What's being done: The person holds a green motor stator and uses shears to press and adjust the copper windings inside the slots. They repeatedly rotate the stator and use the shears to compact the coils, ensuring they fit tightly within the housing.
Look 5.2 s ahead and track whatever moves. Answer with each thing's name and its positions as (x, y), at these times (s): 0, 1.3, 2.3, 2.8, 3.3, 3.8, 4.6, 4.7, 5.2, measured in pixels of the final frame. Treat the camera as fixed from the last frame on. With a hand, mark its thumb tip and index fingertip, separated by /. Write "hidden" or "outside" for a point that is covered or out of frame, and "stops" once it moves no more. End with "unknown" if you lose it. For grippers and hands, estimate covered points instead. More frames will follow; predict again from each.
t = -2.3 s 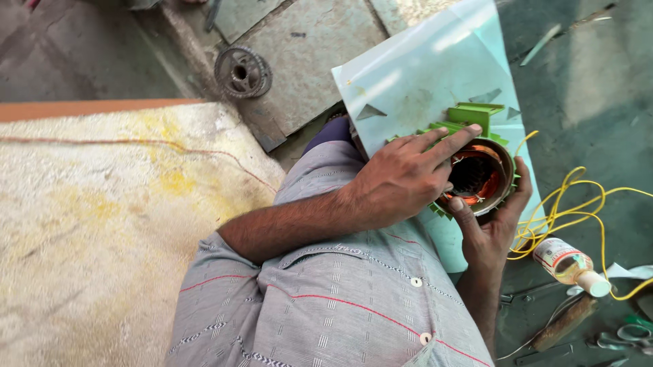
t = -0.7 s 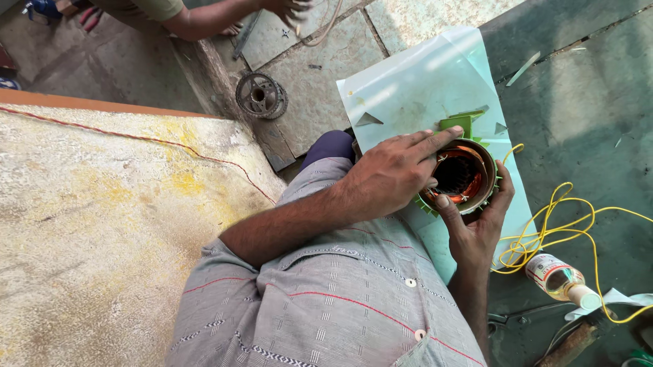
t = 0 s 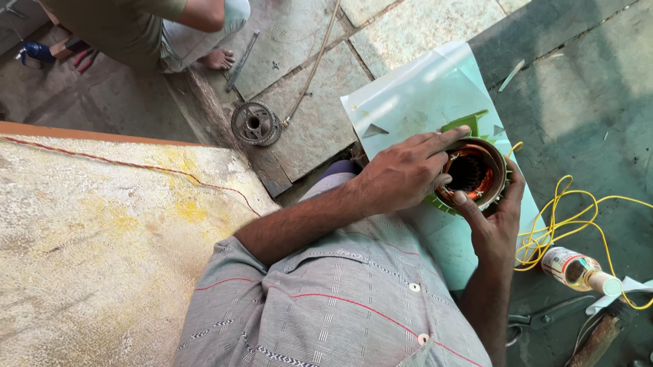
left hand: (444, 180)/(438, 165) (442, 172)/(435, 159) (441, 174)/(434, 161) (441, 174)/(435, 159) (442, 173)/(435, 158) (443, 173)/(437, 158) (442, 172)/(434, 159) (442, 171)/(432, 160) (455, 165)/(435, 158)
right hand: (456, 195)/(500, 157) (451, 191)/(494, 154) (449, 192)/(493, 155) (450, 192)/(494, 155) (450, 190)/(495, 152) (452, 189)/(497, 151) (451, 190)/(499, 157) (450, 191)/(498, 157) (442, 193)/(493, 157)

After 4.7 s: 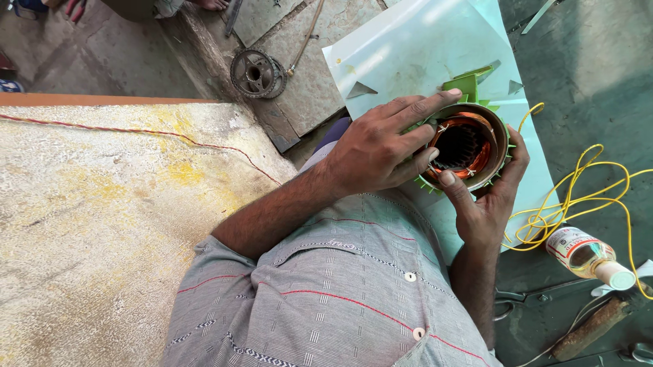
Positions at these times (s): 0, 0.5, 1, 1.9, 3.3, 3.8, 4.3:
left hand: (434, 151)/(424, 137) (449, 145)/(426, 135) (444, 141)/(428, 132) stops
right hand: (443, 174)/(505, 131) (433, 176)/(499, 131) (432, 177)/(499, 133) (436, 177)/(493, 134) stops

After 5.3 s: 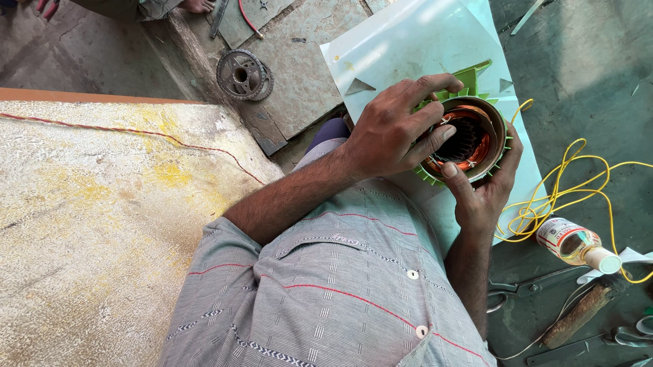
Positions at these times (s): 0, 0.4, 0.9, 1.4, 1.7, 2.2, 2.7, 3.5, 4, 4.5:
green motor stator with copper windings: (462, 139) (462, 139) (462, 138) (463, 140) (467, 135) (478, 142) (494, 138) (481, 137) (482, 136) (506, 137)
right hand: (446, 167)/(497, 124) (445, 167)/(497, 124) (445, 168)/(496, 124) (449, 168)/(499, 125) (466, 169)/(507, 120) (498, 177)/(528, 134) (524, 188)/(553, 164) (457, 189)/(491, 176) (456, 192)/(485, 179) (614, 274)/(643, 273)

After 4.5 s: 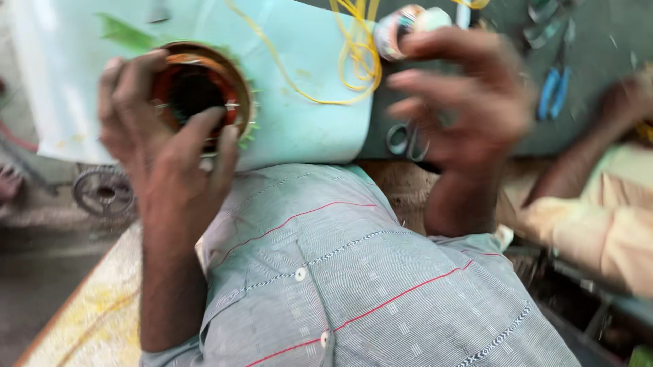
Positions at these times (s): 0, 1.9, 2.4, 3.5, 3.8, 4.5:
green motor stator with copper windings: (198, 97) (198, 119) (184, 136) (188, 140) (185, 137) (187, 144)
flat brown wooden wedge tool: hidden hidden (234, 155) (234, 173) (237, 178) (251, 157)
left hand: (232, 138)/(221, 126) (154, 154)/(133, 141) (135, 131)/(111, 114) (139, 136)/(113, 118) (135, 135)/(112, 118) (138, 140)/(115, 124)

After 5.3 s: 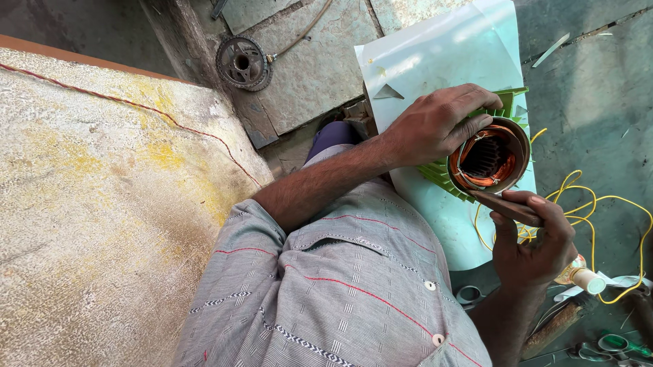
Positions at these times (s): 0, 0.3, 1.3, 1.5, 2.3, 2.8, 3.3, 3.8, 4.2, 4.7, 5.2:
flat brown wooden wedge tool: (507, 207) (507, 206) (517, 206) (514, 207) (511, 209) (509, 210) (509, 208) (512, 209) (512, 210) (521, 219) (567, 232)
right hand: (495, 207)/(534, 206) (495, 206)/(534, 205) (470, 206)/(542, 199) (469, 205)/(536, 197) (470, 205)/(533, 198) (469, 207)/(534, 200) (470, 206)/(536, 200) (470, 206)/(536, 200) (470, 208)/(536, 199) (483, 214)/(564, 218) (530, 230)/(630, 245)

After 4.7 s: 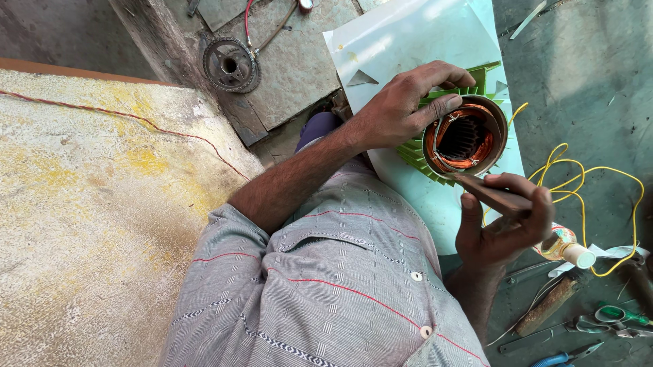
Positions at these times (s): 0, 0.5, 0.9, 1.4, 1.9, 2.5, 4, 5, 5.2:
green motor stator with copper windings: (461, 136) (465, 136) (483, 130) (489, 133) (479, 142) (484, 139) (469, 155) (483, 154) (480, 155)
flat brown wooden wedge tool: (493, 197) (542, 206) (503, 193) (483, 199) (483, 199) (483, 199) (483, 199) hidden hidden
left hand: (459, 103)/(468, 84) (465, 101)/(475, 83) (472, 92)/(488, 78) (493, 113)/(495, 99) (493, 119)/(479, 107) (500, 114)/(487, 101) (488, 137)/(482, 124) (443, 171)/(468, 166) (439, 169)/(459, 165)
right hand: (465, 193)/(544, 191) (513, 205)/(614, 214) (472, 199)/(520, 173) (482, 188)/(514, 170) (503, 141)/(514, 145) (532, 143)/(531, 142) (490, 157)/(502, 163) (437, 200)/(470, 175) (437, 204)/(469, 176)

